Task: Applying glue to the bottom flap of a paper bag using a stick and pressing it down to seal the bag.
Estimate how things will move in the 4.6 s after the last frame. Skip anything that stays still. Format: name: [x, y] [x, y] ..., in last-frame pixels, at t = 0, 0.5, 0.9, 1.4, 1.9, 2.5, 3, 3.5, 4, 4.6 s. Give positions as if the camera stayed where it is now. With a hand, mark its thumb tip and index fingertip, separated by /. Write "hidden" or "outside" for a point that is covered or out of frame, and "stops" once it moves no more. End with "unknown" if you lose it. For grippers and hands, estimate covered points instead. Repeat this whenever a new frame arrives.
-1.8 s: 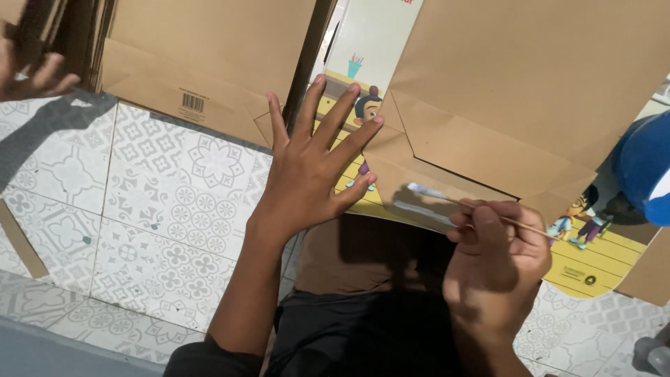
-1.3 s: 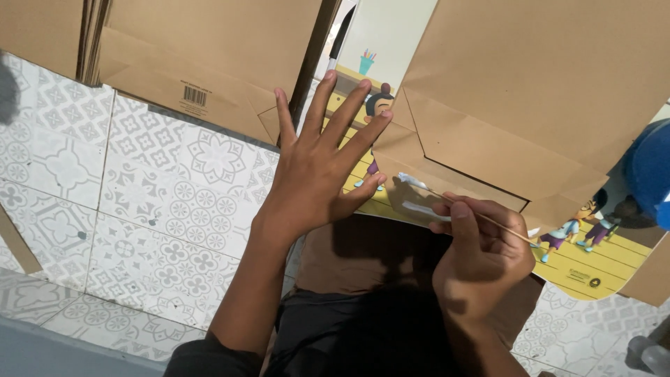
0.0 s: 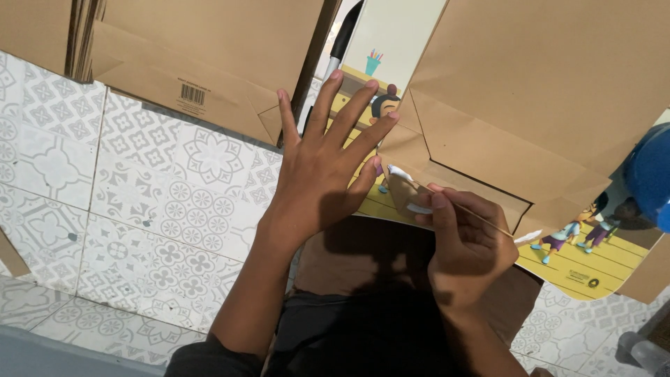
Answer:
thin wooden glue stick: [454, 203] [455, 205] [455, 214] [458, 219] [463, 224] [466, 229] [467, 231] [470, 230] [471, 221] [471, 224]
right hand: [442, 193]/[445, 194] [448, 200]/[450, 201] [446, 206]/[449, 207] [448, 211]/[452, 211] [452, 216]/[456, 215] [451, 217]/[455, 216] [452, 220]/[457, 219] [454, 219]/[459, 218] [455, 211]/[458, 208] [453, 214]/[455, 210]

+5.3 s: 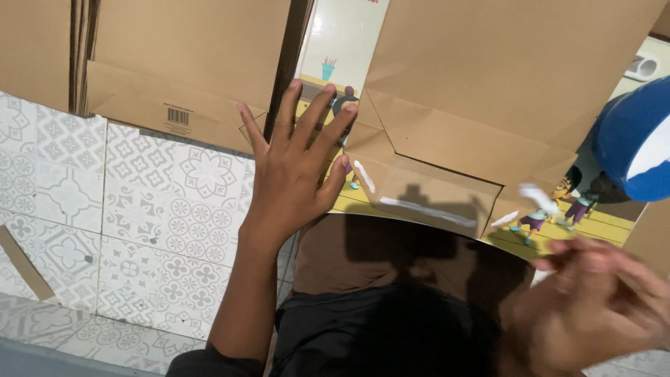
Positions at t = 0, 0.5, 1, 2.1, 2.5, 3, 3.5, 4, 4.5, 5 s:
brown paper bag: [484, 92] [491, 100] [489, 101] [486, 103] [499, 92] [495, 89] [494, 86] [501, 88] [497, 93] [494, 94]
thin wooden glue stick: [581, 239] outside [647, 204] stops
left hand: [346, 154]/[355, 110] [344, 163]/[386, 125] [351, 191]/[389, 128] [383, 211]/[389, 123] [381, 162]/[385, 115] [382, 147]/[388, 110] [404, 196]/[395, 135] [393, 189]/[397, 137] [413, 184]/[412, 128] [437, 187]/[444, 132]
right hand: [598, 248]/[585, 254] outside [653, 208]/outside [482, 254]/[485, 246] [511, 214]/[511, 207] [390, 211]/[403, 165] [397, 206]/[405, 153] [397, 213]/[404, 160] [421, 211]/[457, 162] [437, 212]/[484, 164]

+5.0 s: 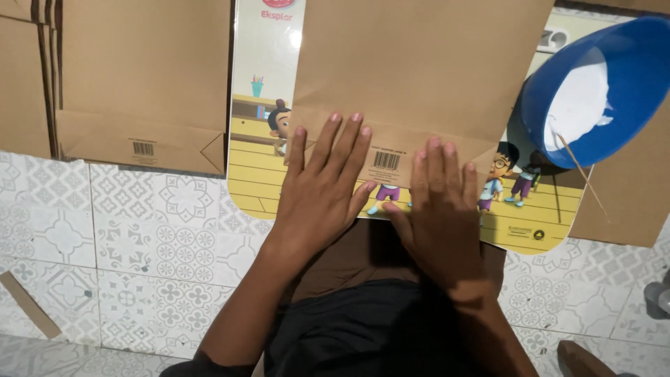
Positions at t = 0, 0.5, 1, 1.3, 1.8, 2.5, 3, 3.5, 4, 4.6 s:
left hand: [377, 180]/[370, 128] [414, 179]/[435, 140] [409, 187]/[450, 152] [409, 187]/[449, 151] [411, 193]/[453, 154] [411, 193]/[453, 153] [416, 192]/[453, 157] [386, 194]/[375, 134] [360, 191]/[343, 132] [345, 200]/[328, 140]
right hand: [383, 204]/[418, 152] [398, 207]/[432, 158] [412, 229]/[449, 183] [419, 232]/[453, 189] [401, 227]/[446, 174] [396, 244]/[443, 178] [394, 246]/[444, 187] [377, 230]/[431, 169] [345, 225]/[382, 155] [311, 227]/[338, 146]

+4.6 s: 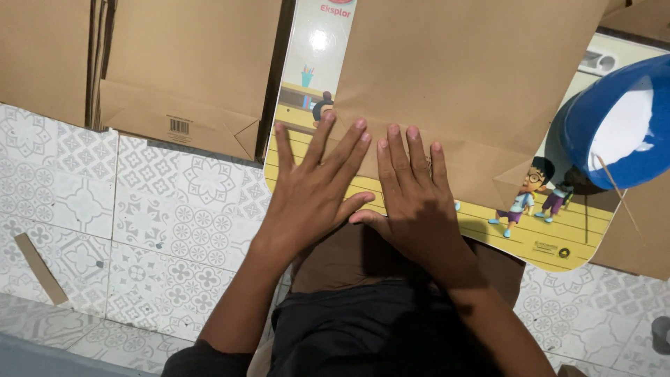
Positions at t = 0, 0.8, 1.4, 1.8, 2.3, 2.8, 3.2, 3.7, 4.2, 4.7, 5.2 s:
left hand: [378, 196]/[371, 135] [348, 212]/[340, 157] [383, 180]/[393, 138] [396, 179]/[398, 128] [436, 184]/[457, 144] [431, 185]/[455, 136] [430, 186]/[456, 135] [442, 198]/[486, 167] [445, 197]/[486, 163] [456, 218]/[485, 163] [445, 198]/[484, 161]
right hand: [344, 219]/[380, 142] [345, 221]/[380, 148] [354, 230]/[389, 162] [401, 233]/[449, 176] [412, 234]/[460, 178] [406, 232]/[467, 153] [425, 230]/[479, 162] [431, 242]/[480, 191] [438, 253]/[486, 201] [433, 221]/[504, 160] [435, 250]/[482, 195]

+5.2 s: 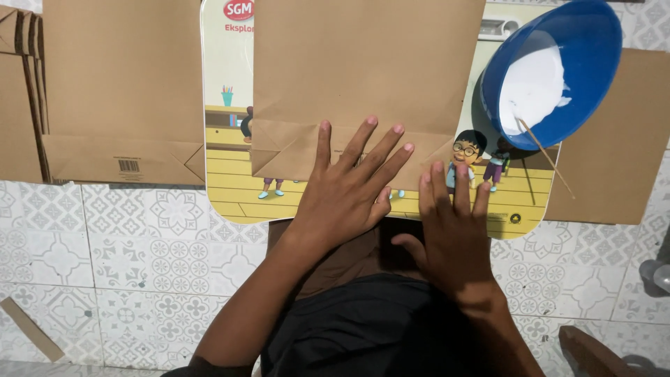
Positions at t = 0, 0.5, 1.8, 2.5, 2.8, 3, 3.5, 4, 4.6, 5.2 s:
left hand: [388, 186]/[412, 144] [372, 196]/[341, 128] [304, 189]/[287, 142] [309, 169]/[298, 124] [310, 166]/[294, 119] [315, 166]/[306, 116] [349, 161]/[342, 110] [405, 180]/[403, 129] [350, 163]/[331, 115] [266, 123]/[238, 96]
right hand: [388, 239]/[424, 177] [367, 242]/[402, 177] [291, 234]/[311, 149] [292, 232]/[312, 148] [321, 206]/[353, 125] [332, 199]/[368, 122] [362, 230]/[400, 162] [379, 236]/[419, 172] [419, 222]/[461, 183] [439, 179]/[466, 141]

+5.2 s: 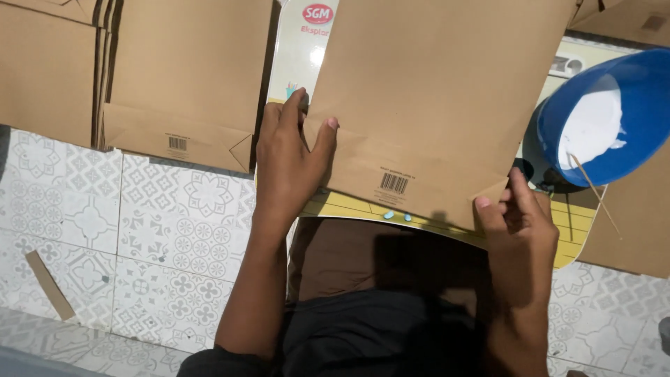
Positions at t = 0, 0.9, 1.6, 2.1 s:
brown paper bag: [429, 96] [179, 80] [158, 81] [179, 79]
left hand: [330, 123]/[306, 93] [74, 125]/[33, 99] [74, 108]/[56, 85] [113, 106]/[90, 89]
right hand: [485, 201]/[515, 169] [296, 166]/[326, 127] [219, 152]/[240, 123] [233, 149]/[253, 119]

